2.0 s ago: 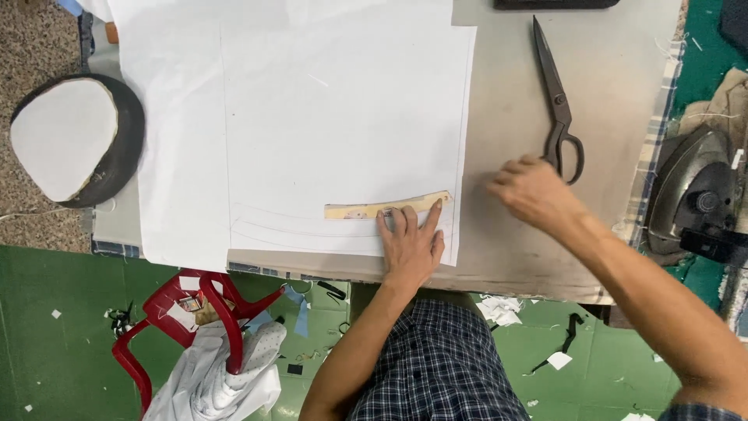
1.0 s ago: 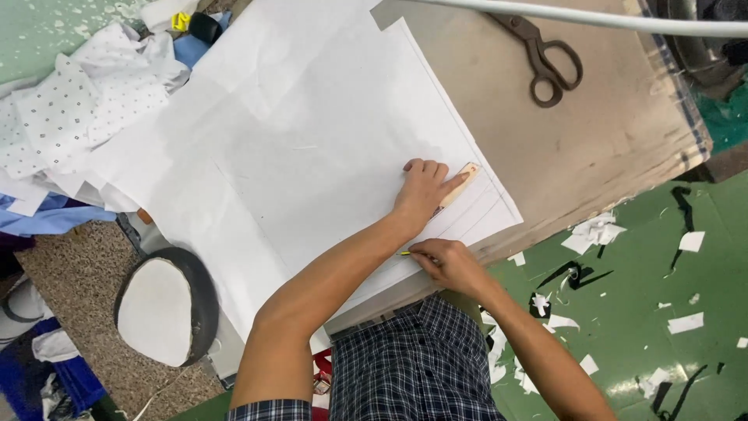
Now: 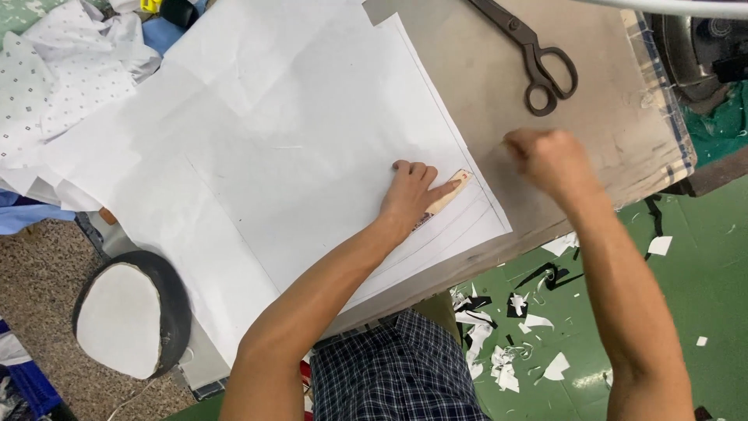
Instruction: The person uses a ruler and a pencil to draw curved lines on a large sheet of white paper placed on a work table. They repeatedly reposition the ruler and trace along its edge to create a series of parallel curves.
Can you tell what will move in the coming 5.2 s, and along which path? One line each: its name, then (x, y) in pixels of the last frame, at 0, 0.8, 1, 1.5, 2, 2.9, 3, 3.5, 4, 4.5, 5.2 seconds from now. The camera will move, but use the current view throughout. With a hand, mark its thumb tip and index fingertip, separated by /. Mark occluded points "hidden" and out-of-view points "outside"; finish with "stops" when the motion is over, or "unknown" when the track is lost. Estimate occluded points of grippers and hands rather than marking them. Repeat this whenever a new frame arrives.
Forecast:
curved beige ruler: (428, 212) (429, 210) (430, 211) (435, 205) (414, 216) (359, 328) (366, 310) (415, 233) (417, 217) stops
short yellow pencil: (506, 144) (532, 123) (539, 118) (558, 103) (532, 175) (521, 213) (522, 210) (515, 160) (499, 169) (478, 188) (475, 177)
left hand: (416, 215)/(456, 183) (418, 214)/(457, 180) (420, 212)/(457, 180) (417, 214)/(459, 178) (440, 232)/(421, 203) (360, 332)/(358, 328) (366, 316)/(366, 310) (458, 246)/(429, 229) (470, 232)/(429, 210) (470, 228)/(432, 208) (454, 237)/(413, 221)
right hand: (510, 159)/(505, 151) (385, 263)/(385, 263) (387, 259)/(386, 260) (561, 109)/(558, 105) (537, 180)/(540, 168) (520, 222)/(520, 211) (524, 218)/(521, 206) (523, 184)/(510, 176) (505, 193)/(492, 177) (492, 206)/(476, 200) (492, 202)/(471, 188)

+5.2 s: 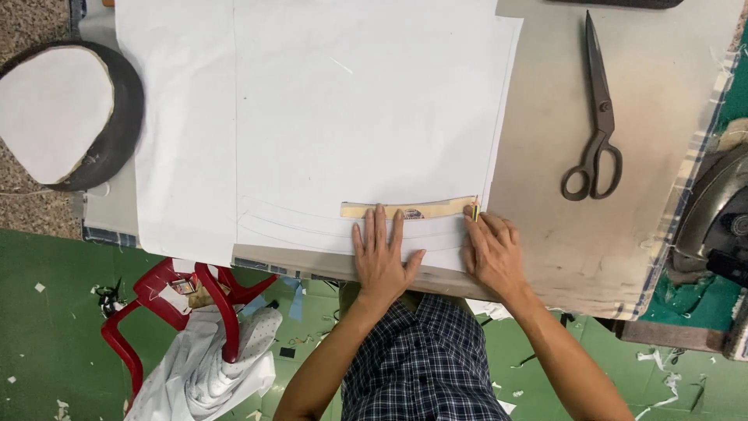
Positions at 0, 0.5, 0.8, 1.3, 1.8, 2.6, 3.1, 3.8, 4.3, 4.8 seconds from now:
curved beige ruler: (410, 210) (411, 210) (411, 211) (410, 211) (409, 212) (409, 211) (408, 211) (406, 211) (321, 269) (293, 222)
short yellow pencil: (476, 210) (477, 210) (477, 210) (476, 211) (475, 211) (489, 200) (503, 213) (511, 218) (529, 236) (449, 219)
left hand: (425, 249)/(400, 212) (424, 247)/(400, 211) (423, 248)/(400, 212) (440, 257)/(421, 220) (463, 252)/(448, 212) (469, 238)/(462, 202) (462, 234)/(461, 202) (462, 237)/(458, 203) (333, 286)/(346, 275) (272, 227)/(288, 224)
right hand: (473, 240)/(466, 218) (474, 239)/(467, 215) (473, 237)/(466, 214) (470, 239)/(465, 215) (465, 242)/(464, 217) (497, 206)/(490, 202) (517, 219)/(507, 221) (525, 228)/(515, 229) (531, 249)/(529, 242) (439, 240)/(437, 229)

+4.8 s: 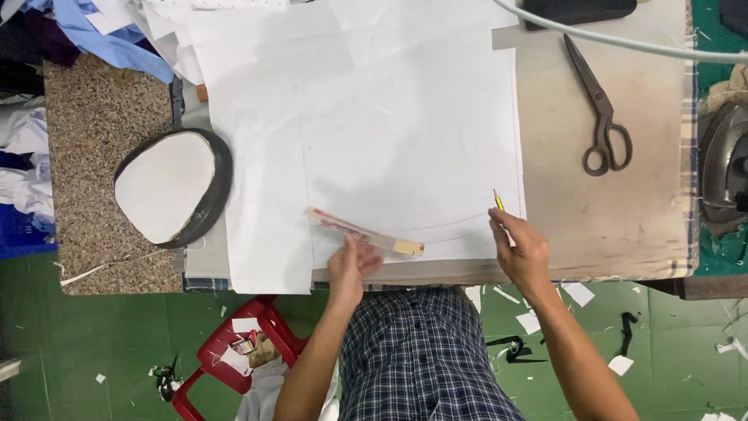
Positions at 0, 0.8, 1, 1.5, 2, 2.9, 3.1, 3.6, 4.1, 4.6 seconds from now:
short yellow pencil: (499, 202) (433, 219) stops
left hand: (349, 241)/(360, 239) (386, 250)/(371, 221) (389, 251)/(372, 220) (384, 253)/(367, 221) (385, 253)/(368, 221) (383, 251)/(360, 220) stops
right hand: (494, 222)/(491, 212) (434, 245)/(425, 227) stops

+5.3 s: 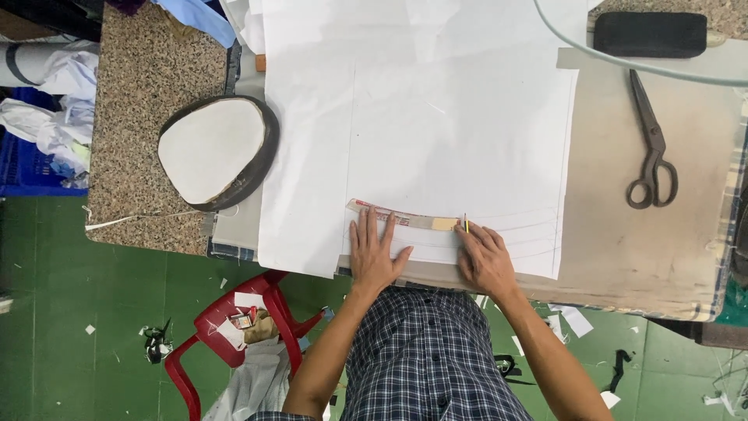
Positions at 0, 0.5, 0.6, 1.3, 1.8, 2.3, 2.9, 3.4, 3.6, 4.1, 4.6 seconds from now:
short yellow pencil: (466, 225) (467, 224) (467, 224) (467, 223) (465, 224) (466, 222) (469, 216) (448, 208) (433, 210) (339, 190) (342, 199)
left hand: (412, 247)/(393, 214) (413, 247)/(393, 214) (412, 247)/(392, 214) (389, 244)/(368, 221) (414, 240)/(396, 218) (414, 217)/(372, 204) (424, 223)/(370, 207) (423, 221)/(367, 204) (421, 219)/(368, 204) (423, 220)/(367, 202) (426, 221)/(376, 204)
right hand: (463, 252)/(457, 228) (463, 252)/(457, 228) (463, 251)/(457, 228) (464, 251)/(458, 228) (464, 250)/(457, 227) (466, 248)/(457, 224) (473, 234)/(463, 225) (449, 208)/(449, 208) (435, 211)/(435, 210) (339, 195)/(332, 193) (340, 195)/(343, 197)

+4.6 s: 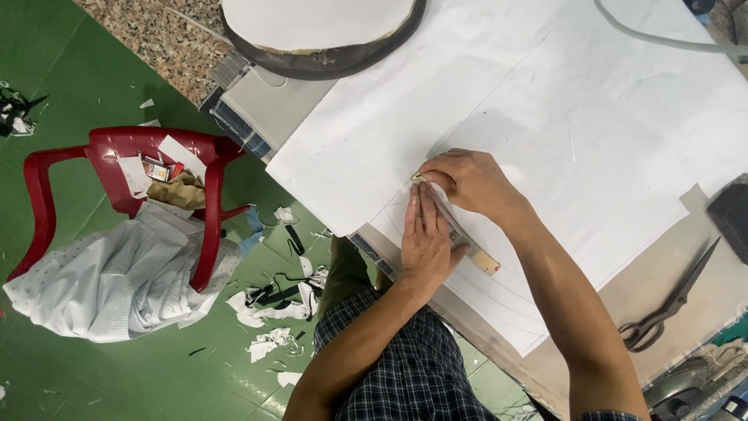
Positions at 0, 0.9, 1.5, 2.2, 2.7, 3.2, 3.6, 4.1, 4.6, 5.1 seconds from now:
curved beige ruler: (452, 227) (452, 228) (453, 229) (452, 229) (453, 229) (449, 228) (442, 227) (456, 237) (463, 247) (465, 245)
short yellow pencil: (418, 177) (419, 177) (443, 171) (463, 226) (518, 236) (532, 225) (535, 228) (548, 230) (455, 271) (409, 206)
left hand: (468, 249)/(435, 197) (468, 248)/(433, 194) (466, 249)/(433, 195) (468, 251)/(433, 196) (466, 250)/(433, 200) (417, 205)/(418, 200) (417, 193)/(421, 194) (443, 217)/(460, 246) stops
right hand: (422, 172)/(421, 175) (429, 175)/(421, 176) (457, 175)/(448, 177) (475, 240)/(467, 239) (496, 261)/(513, 244) (480, 254)/(526, 227) (469, 260)/(530, 230) (487, 266)/(539, 231) (451, 272)/(458, 267) (407, 199)/(411, 195)

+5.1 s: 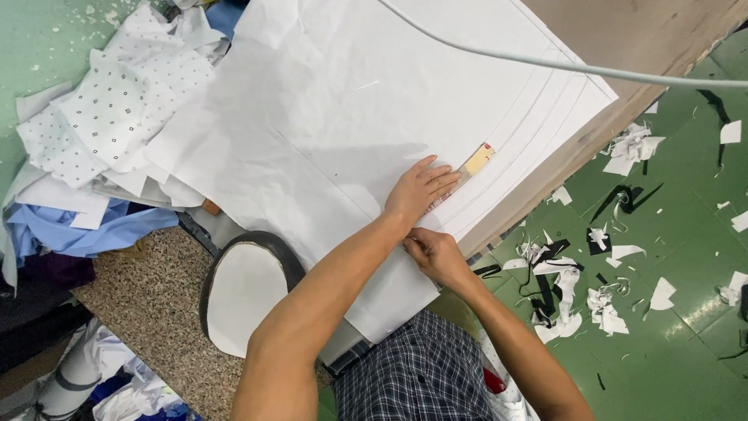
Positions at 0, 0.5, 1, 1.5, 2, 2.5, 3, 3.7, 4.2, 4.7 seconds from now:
short yellow pencil: (410, 239) (454, 196) (432, 214) (410, 233) (529, 122) (532, 90) (530, 92) (470, 201) (449, 202) hidden
left hand: (423, 206)/(454, 186) (421, 204)/(452, 188) (421, 205)/(452, 187) (420, 205)/(452, 186) (415, 206)/(452, 186) (415, 208)/(449, 189) (449, 180)/(464, 170) (450, 178)/(477, 159) stops
right hand: (403, 241)/(401, 235) (455, 208)/(457, 203) (371, 269)/(374, 269) (407, 234)/(406, 227) (523, 142)/(528, 128) (478, 149)/(520, 99) (478, 150)/(521, 98) (469, 204)/(465, 196) (445, 204)/(442, 199) (453, 201)/(451, 198)

